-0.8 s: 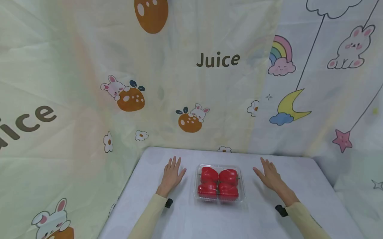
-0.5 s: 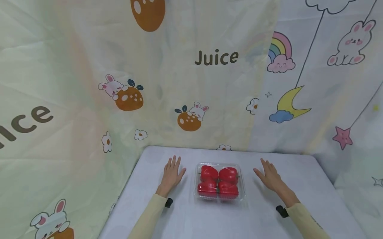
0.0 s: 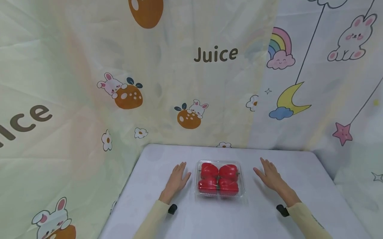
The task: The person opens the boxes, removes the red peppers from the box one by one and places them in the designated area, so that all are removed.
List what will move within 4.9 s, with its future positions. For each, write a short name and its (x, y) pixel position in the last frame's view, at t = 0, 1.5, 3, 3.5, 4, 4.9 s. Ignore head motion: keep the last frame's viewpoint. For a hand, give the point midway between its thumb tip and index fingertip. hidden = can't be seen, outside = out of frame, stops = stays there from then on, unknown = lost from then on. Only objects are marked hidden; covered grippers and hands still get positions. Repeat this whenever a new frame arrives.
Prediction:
left hand: (188, 169) (197, 192) stops
right hand: (260, 165) (233, 170) (203, 200) (201, 200) (198, 199) (196, 197)

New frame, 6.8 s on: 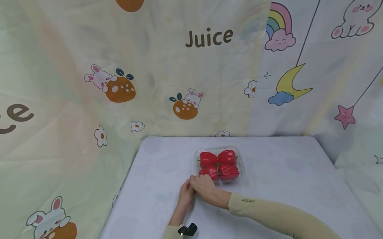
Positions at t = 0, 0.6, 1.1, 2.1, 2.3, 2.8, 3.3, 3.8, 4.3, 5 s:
left hand: (198, 183) (197, 182) (198, 182) (198, 182) (198, 183) (198, 190) (199, 194) stops
right hand: (198, 187) (194, 166) (201, 140) (235, 121) (240, 119) (243, 128) (243, 135) (243, 138) stops

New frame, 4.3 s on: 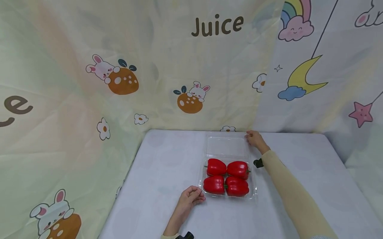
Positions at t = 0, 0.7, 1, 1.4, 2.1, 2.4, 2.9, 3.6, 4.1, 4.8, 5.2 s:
left hand: (203, 192) (203, 192) (203, 192) (202, 190) (204, 181) stops
right hand: (250, 134) (250, 135) (250, 135) (244, 137) (243, 144) (241, 150) (239, 160) (236, 178) (237, 192) stops

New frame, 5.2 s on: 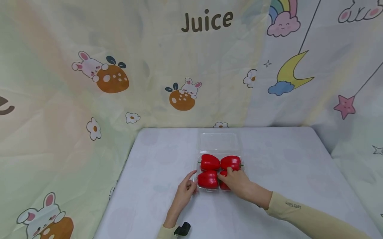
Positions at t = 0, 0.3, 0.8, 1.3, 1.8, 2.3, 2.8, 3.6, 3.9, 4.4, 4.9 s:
red bell pepper: (229, 181) (229, 181) (229, 180) (229, 180) (229, 180) (229, 179) (228, 178) (229, 165) (236, 155) (247, 149) (257, 145)
right hand: (231, 187) (228, 186) (228, 186) (227, 187) (226, 187) (228, 183) (228, 179) (230, 163) (237, 154) (248, 149) (257, 145)

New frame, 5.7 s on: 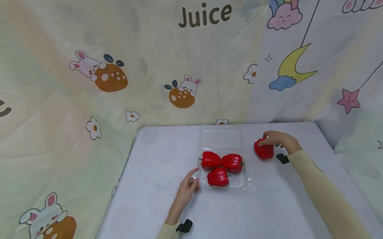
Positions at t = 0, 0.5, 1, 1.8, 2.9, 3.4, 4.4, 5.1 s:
right hand: (264, 144) (265, 143) (264, 144) (263, 142) (232, 158) (223, 180) stops

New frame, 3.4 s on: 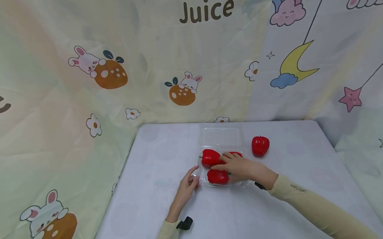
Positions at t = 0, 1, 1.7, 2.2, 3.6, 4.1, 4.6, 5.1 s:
red bell pepper: (218, 175) (220, 174) (221, 173) (221, 169) (241, 149) (261, 141) (272, 142) (283, 144)
right hand: (224, 178) (222, 181) (222, 180) (223, 176) (243, 154) (262, 147) (274, 146) (283, 146)

